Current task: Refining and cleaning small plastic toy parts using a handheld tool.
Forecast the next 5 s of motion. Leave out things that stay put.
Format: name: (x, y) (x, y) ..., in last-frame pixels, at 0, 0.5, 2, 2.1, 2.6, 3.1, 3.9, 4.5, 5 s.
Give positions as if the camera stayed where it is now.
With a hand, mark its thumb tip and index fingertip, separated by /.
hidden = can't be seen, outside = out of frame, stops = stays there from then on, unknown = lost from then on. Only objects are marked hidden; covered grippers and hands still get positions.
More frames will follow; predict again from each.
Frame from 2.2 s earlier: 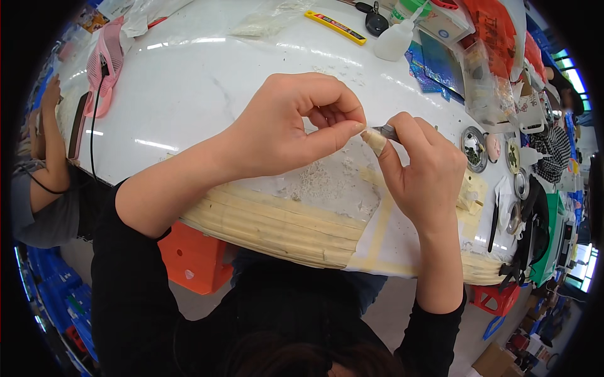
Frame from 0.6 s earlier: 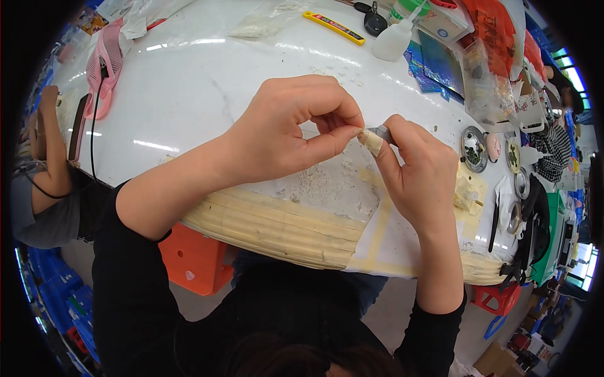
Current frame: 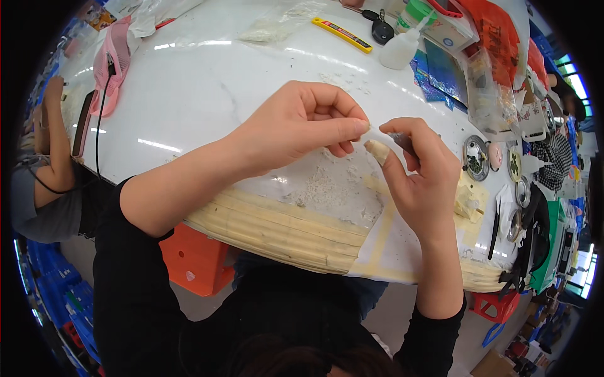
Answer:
small grey metal blade: (402, 140) (411, 155) (406, 142) (406, 139) (394, 141) (394, 141) (395, 146) (391, 151) (395, 145)
tiny white plastic part: (370, 126) (375, 138) (377, 142) (376, 138) (379, 133) (381, 135) (381, 140) stops
left hand: (362, 127)/(363, 130) (371, 138)/(372, 146) (363, 152)/(370, 147) (361, 146)/(368, 140) (362, 140)/(372, 132) (359, 142)/(373, 133) unknown
right hand: (388, 147)/(391, 135) (394, 157)/(382, 135) (386, 151)/(388, 139) (380, 150)/(389, 139) (372, 146)/(395, 156) (372, 145)/(394, 157) (381, 154)/(392, 159) (369, 157)/(389, 159) (364, 153)/(394, 159)

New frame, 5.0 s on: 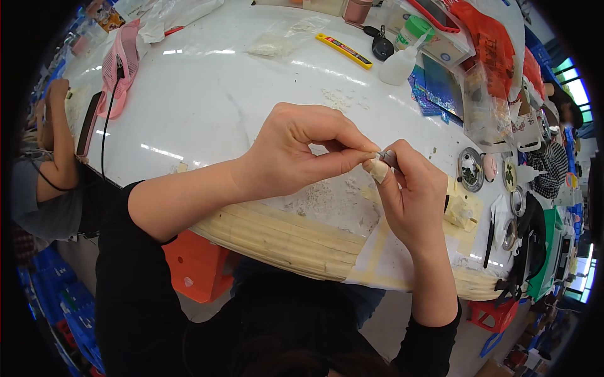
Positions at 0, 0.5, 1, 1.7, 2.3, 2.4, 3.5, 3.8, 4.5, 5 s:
small grey metal blade: (390, 157) (387, 164) (394, 156) (400, 153) (401, 173) (402, 175) (403, 181) (405, 175) (395, 171) (397, 166)
tiny white plastic part: (377, 156) (379, 156) (334, 97) hidden hidden hidden hidden hidden hidden hidden
tiny white plastic part: hidden hidden hidden hidden (373, 155) (374, 158) (374, 158) (371, 139) (363, 130) (365, 129)
right hand: (361, 165)/(390, 171) (368, 169)/(385, 173) (367, 159)/(396, 175) (377, 154)/(396, 168) (385, 172)/(381, 158) (385, 172)/(382, 158) (382, 176)/(377, 157) (387, 174)/(375, 142) (383, 172)/(369, 129) (370, 171)/(372, 132)

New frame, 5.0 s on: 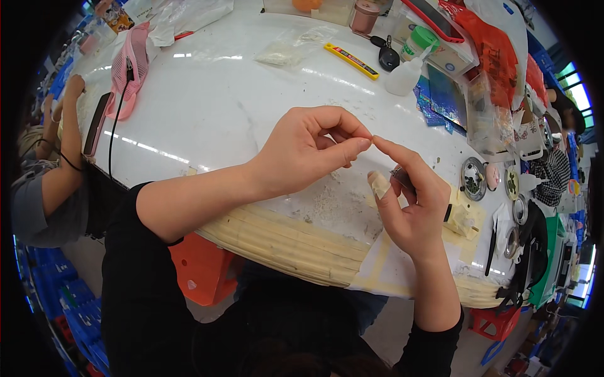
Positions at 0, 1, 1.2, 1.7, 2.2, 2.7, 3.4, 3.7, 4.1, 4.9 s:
small grey metal blade: (401, 176) (391, 164) (391, 165) (393, 166) (400, 168) (404, 165) (401, 179) (412, 178) (413, 180) (399, 174)
tiny white plastic part: (372, 139) (376, 159) (377, 160) (375, 162) (374, 163) (374, 166) (371, 145) (374, 152) (378, 169) (369, 149)
left hand: (362, 147)/(366, 142) (363, 162)/(369, 155) (362, 164)/(369, 156) (363, 162)/(368, 157) (365, 167)/(367, 165) (366, 172)/(363, 172) (363, 141)/(367, 151) (366, 149)/(373, 157) (371, 167)/(377, 172) (361, 156)/(365, 152)
right hand: (375, 180)/(378, 143) (379, 169)/(396, 174) (381, 171)/(394, 173) (381, 172)/(396, 175) (376, 171)/(387, 183) (380, 167)/(382, 175) (389, 179)/(378, 146) (388, 178)/(380, 153) (387, 175)/(383, 163) (379, 182)/(376, 150)

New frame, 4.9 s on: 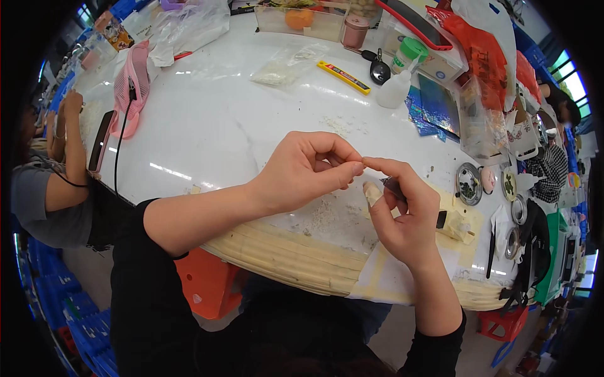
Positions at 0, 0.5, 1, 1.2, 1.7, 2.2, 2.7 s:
small grey metal blade: (393, 186) (383, 176) (382, 179) stops
tiny white plastic part: (363, 163) (368, 172) (369, 176) (369, 177) (368, 180) stops
right hand: (374, 194)/(369, 164) (365, 187)/(385, 182) (366, 188)/(387, 189) (369, 187)/(387, 190) (371, 191)/(385, 192) (370, 188)/(386, 188) (367, 189)/(386, 194)

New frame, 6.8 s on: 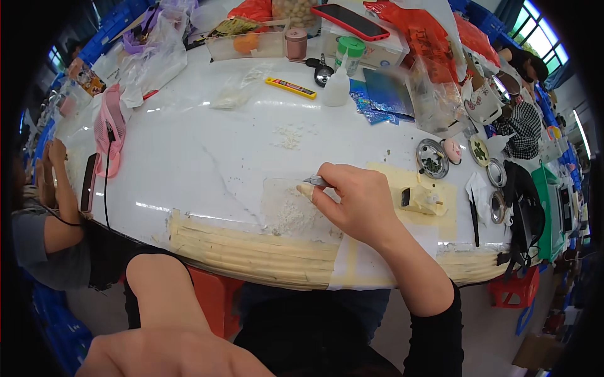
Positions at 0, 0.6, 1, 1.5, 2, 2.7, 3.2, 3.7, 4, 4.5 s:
small grey metal blade: (318, 181) (336, 161) (348, 159) (361, 159) (348, 166) (350, 172) (349, 176) (351, 184) stops
tiny white plastic part: hidden hidden hidden (323, 184) (315, 149) (324, 160) (324, 166) stops
right hand: (310, 191)/(328, 190) (323, 172)/(338, 173) (330, 169)/(346, 169) (338, 165)/(350, 166) (331, 174)/(337, 170) (333, 179)/(334, 172) (335, 180)/(328, 166) (342, 190)/(325, 167) stops

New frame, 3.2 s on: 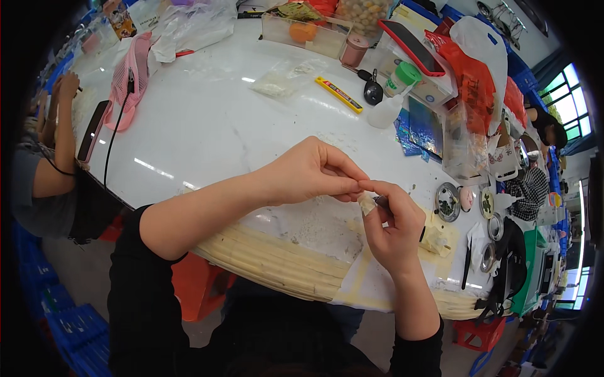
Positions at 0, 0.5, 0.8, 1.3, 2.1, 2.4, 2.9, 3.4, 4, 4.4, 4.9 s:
small grey metal blade: (381, 202) (381, 210) (382, 210) (385, 209) (388, 212) (385, 211) (379, 195) (372, 195) (370, 197) stops
left hand: (358, 185)/(366, 181) (350, 189)/(352, 184) (350, 181)/(356, 177) (349, 179)/(354, 184) (353, 191)/(356, 191) (351, 195)/(354, 191) (345, 189)/(355, 182) (342, 193)/(355, 187) stops
right hand: (365, 201)/(364, 186) (369, 212)/(362, 186) (368, 212)/(362, 186) (371, 210)/(366, 187) (370, 209)/(369, 192) (369, 208)/(366, 191) (357, 201)/(378, 198) (363, 202)/(379, 201) stops

